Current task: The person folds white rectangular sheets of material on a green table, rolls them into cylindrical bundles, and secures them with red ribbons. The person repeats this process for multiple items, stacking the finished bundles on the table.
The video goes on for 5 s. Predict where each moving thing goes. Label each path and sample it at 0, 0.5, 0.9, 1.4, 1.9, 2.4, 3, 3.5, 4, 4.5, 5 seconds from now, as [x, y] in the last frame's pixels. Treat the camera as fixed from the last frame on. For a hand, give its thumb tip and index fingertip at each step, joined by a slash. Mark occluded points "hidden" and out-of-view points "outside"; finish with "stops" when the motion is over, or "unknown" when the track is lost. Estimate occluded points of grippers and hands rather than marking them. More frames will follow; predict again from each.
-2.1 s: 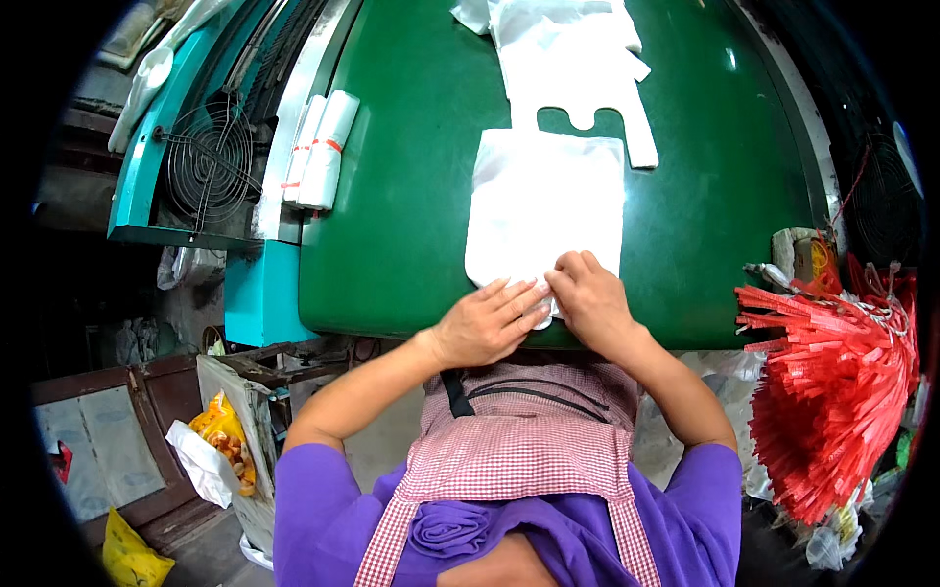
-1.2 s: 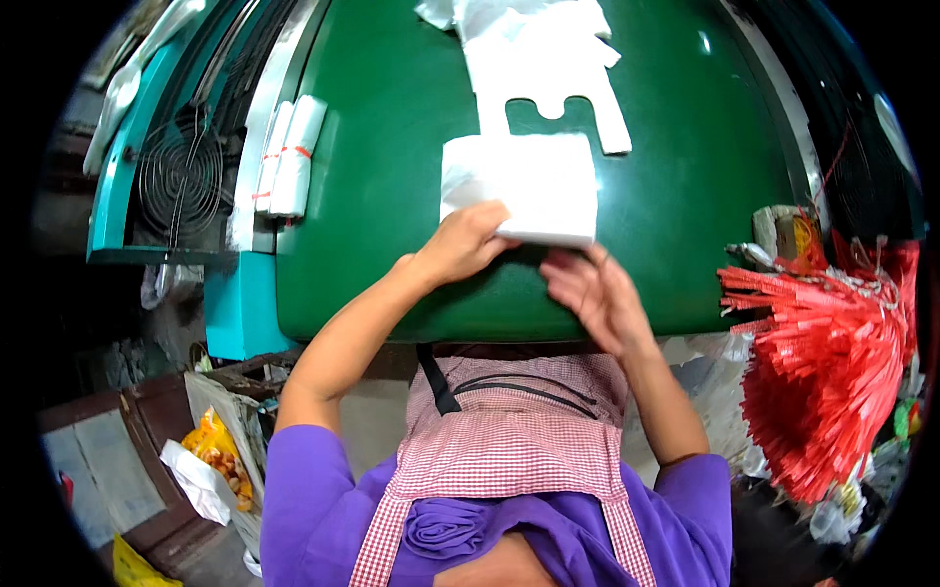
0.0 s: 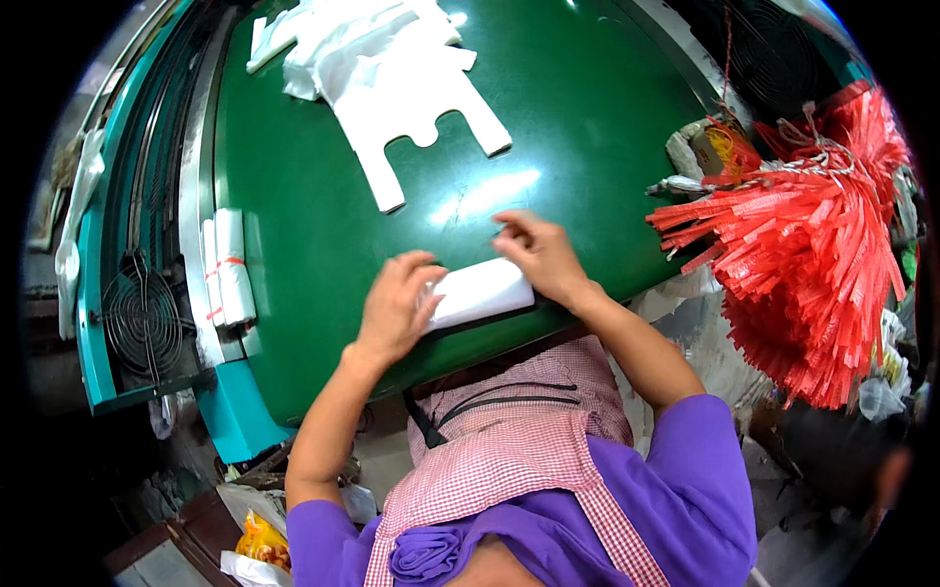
white plastic bag stack: [467, 295] [454, 356] [378, 314] [446, 311] [432, 306] [393, 286] [246, 259] stops
white plastic bag stack: [404, 95] [404, 95] [404, 95] [404, 95] [404, 95] [404, 95] [429, 215] [436, 254] [427, 263] [426, 235] [445, 313]
red ribbon: hidden [643, 215] [432, 244] [396, 273] [441, 296] [385, 278] [245, 250] stops
left hand: [442, 295]/[440, 270] [444, 360]/[446, 334] [377, 319]/[378, 296] [414, 295]/[418, 286] [444, 341]/[441, 340] [379, 312]/[375, 275] [431, 379]/[424, 326] [434, 309]/[433, 302] [442, 352]/[454, 335] [435, 308]/[434, 277] [421, 353]/[436, 340]
right hand: [502, 239]/[505, 224] [580, 236]/[577, 244] [491, 385]/[482, 376] [443, 327]/[443, 319] [430, 321]/[429, 315] [401, 300]/[388, 265] [460, 315]/[443, 276] [528, 337]/[507, 327] [472, 318]/[451, 292] [457, 311]/[441, 265] [484, 288]/[458, 256]

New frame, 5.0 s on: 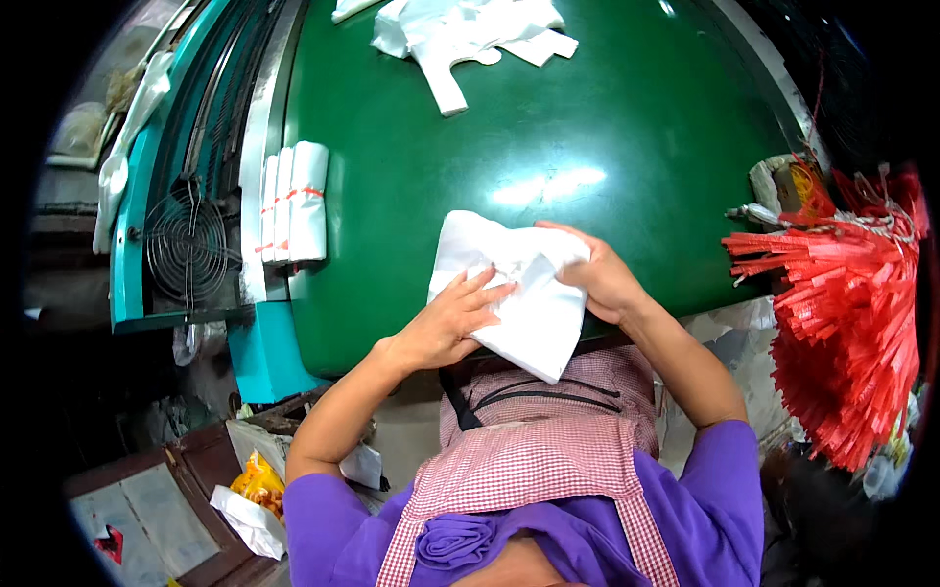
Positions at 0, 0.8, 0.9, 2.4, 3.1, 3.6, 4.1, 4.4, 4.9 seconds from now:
white plastic bag stack: [510, 291] [515, 286] [513, 285] [492, 289] [483, 274] [448, 237] [333, 175] [328, 172] [334, 179]
white plastic bag stack: [467, 29] [467, 29] [467, 29] [467, 29] [467, 29] [467, 29] [474, 28] [463, 96] [488, 189]
red ribbon: hidden hidden hidden [454, 237] [475, 293] [449, 225] [329, 180] [325, 176] [331, 167]
left hand: [476, 326]/[495, 316] [469, 311]/[472, 282] [469, 299]/[470, 270] [488, 285]/[495, 265] [490, 300]/[486, 301] [432, 261]/[431, 231] [343, 216]/[335, 187] [346, 214]/[336, 185] [458, 353]/[438, 294]
right hand: [556, 273]/[535, 236] [548, 309]/[555, 281] [547, 293]/[554, 268] [517, 306]/[509, 305] [498, 287]/[490, 284] [476, 246]/[457, 205] [490, 72]/[499, 57] [491, 172]/[500, 159] [490, 230]/[486, 175]

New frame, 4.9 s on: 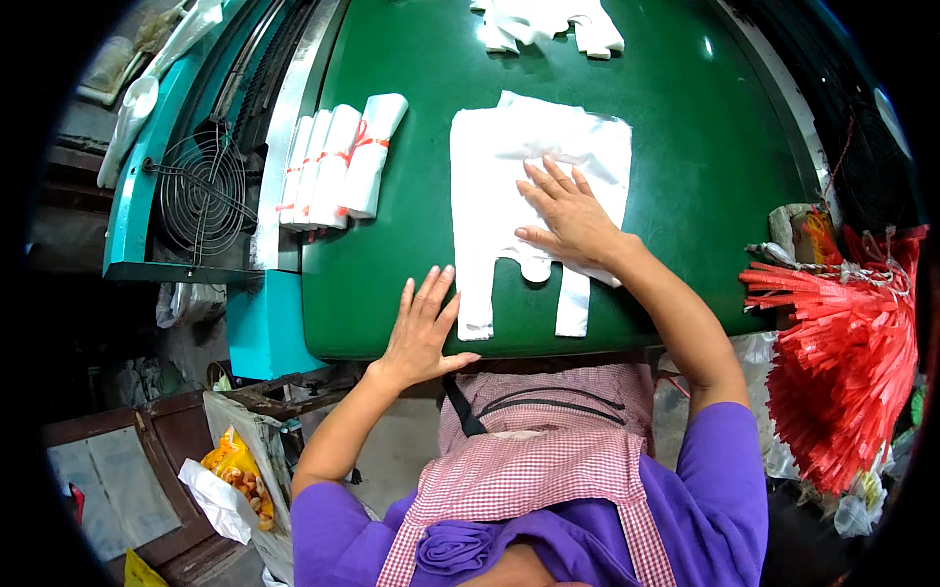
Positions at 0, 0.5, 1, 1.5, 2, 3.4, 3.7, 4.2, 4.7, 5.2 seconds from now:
white plastic bag stack: [538, 191] [531, 215] [504, 216] [526, 215] [526, 210] [565, 190] [551, 198] [548, 286] [571, 296] [587, 302]
left hand: [472, 351]/[466, 288] [472, 369]/[472, 348] [449, 198]/[412, 178] [485, 212]/[472, 160] [465, 343]/[479, 282] [507, 237]/[515, 217] [493, 259]/[509, 236] [478, 312]/[503, 295] [514, 333]/[536, 308] [536, 300]/[538, 270]
right hand: [524, 232]/[526, 178] [621, 287]/[635, 242] [552, 216]/[559, 165] [540, 265]/[539, 217] [593, 362]/[570, 312] [524, 277]/[531, 229] [528, 324]/[524, 294] [562, 314]/[540, 297] [562, 349]/[567, 301] [643, 282]/[646, 273]

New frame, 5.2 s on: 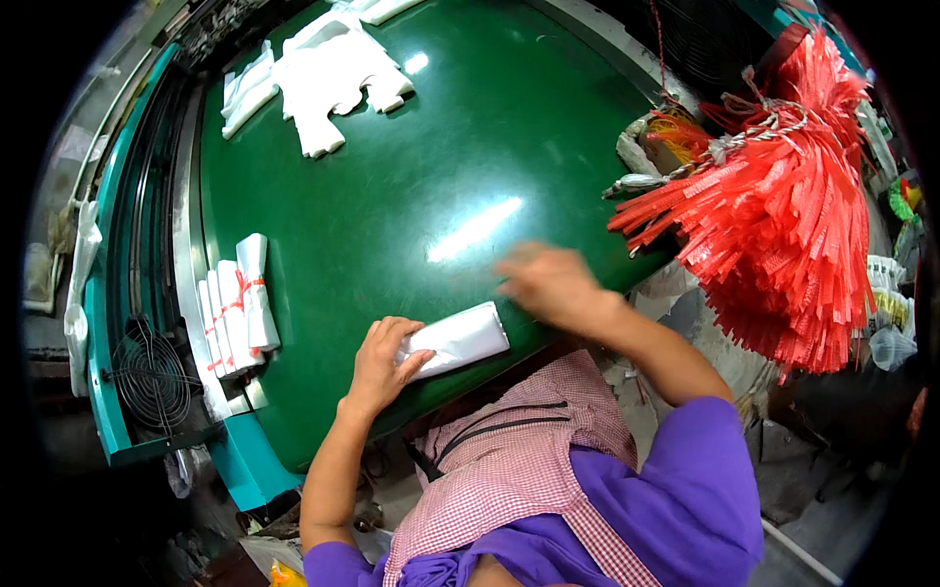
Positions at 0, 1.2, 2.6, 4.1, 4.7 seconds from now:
white plastic bag stack: [448, 342] [326, 355] [380, 356] [403, 349] [383, 327]
red ribbon: hidden [387, 349] [317, 259] [395, 354] [380, 322]
red ribbon: hidden [429, 278] [459, 176] [558, 123] [558, 123]
red ribbon: hidden [459, 287] [467, 180] [604, 137] [604, 137]
left hand: [429, 352]/[419, 326] [322, 357]/[339, 330] [371, 350]/[387, 316] [430, 371]/[421, 371] [409, 366]/[393, 337]
right hand: [517, 288]/[517, 278] [480, 392]/[469, 389] [439, 222]/[430, 219] [417, 338]/[402, 337] [391, 301]/[380, 277]

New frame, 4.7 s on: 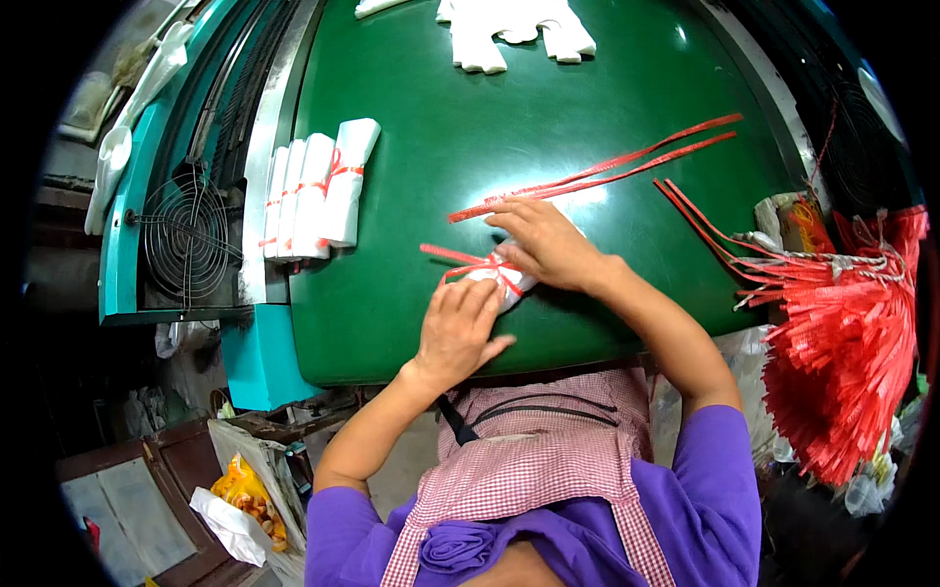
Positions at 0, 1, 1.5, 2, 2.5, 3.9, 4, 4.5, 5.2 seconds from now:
white plastic bag stack: [496, 276] [362, 155] [372, 166] stops
white plastic bag stack: [515, 18] [483, 17] [506, 211] [528, 252] [541, 252] [539, 239] [541, 242] [525, 325] [544, 330]
red ribbon: [492, 269] [367, 176] [368, 163] stops
left hand: [491, 322]/[492, 288] [382, 224]/[380, 195] [459, 291]/[465, 254] [455, 365]/[483, 333] [523, 295]/[520, 283] [516, 287]/[523, 273] [505, 298]/[520, 277] [497, 337]/[517, 323] [492, 328]/[495, 306]
right hand: [503, 250]/[499, 221] [532, 56]/[530, 53] [523, 264]/[522, 233] [578, 354]/[568, 291] [589, 339]/[578, 322] [566, 335]/[550, 314] [591, 295]/[564, 284] [568, 326]/[543, 317] [552, 325]/[554, 298]

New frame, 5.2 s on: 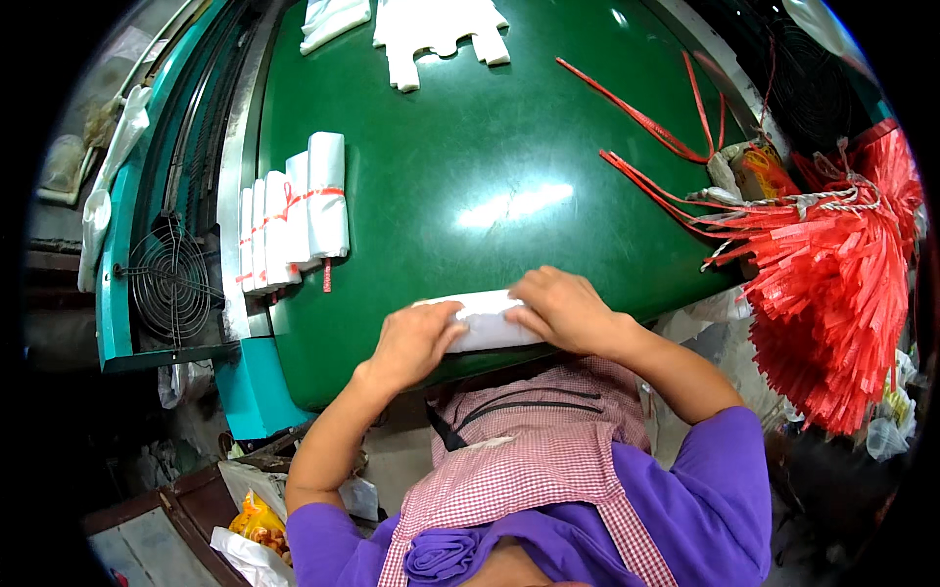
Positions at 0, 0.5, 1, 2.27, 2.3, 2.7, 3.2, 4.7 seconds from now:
white plastic bag stack: [482, 320] [500, 336] [480, 327] [361, 290] [361, 290] [382, 295] [423, 291] [477, 320]
red ribbon: [646, 123] [646, 125] [420, 291] [455, 262] [455, 261] [449, 197] [476, 299] [448, 277]
red ribbon: [690, 156] [676, 149] [574, 265] [491, 255] [490, 252] [530, 216] [543, 176] [543, 176]
left hand: [459, 331]/[458, 310] [504, 342]/[494, 315] [472, 340]/[477, 307] [351, 294]/[359, 261] [352, 294]/[360, 261] [371, 296]/[378, 272] [410, 297]/[412, 273] [471, 320]/[480, 291]
right hand: [514, 319]/[513, 293] [667, 155]/[676, 146] [509, 313]/[496, 306] [568, 249]/[562, 254] [572, 244]/[566, 250] [627, 166]/[617, 160] [502, 311]/[490, 287] [477, 329]/[484, 344]

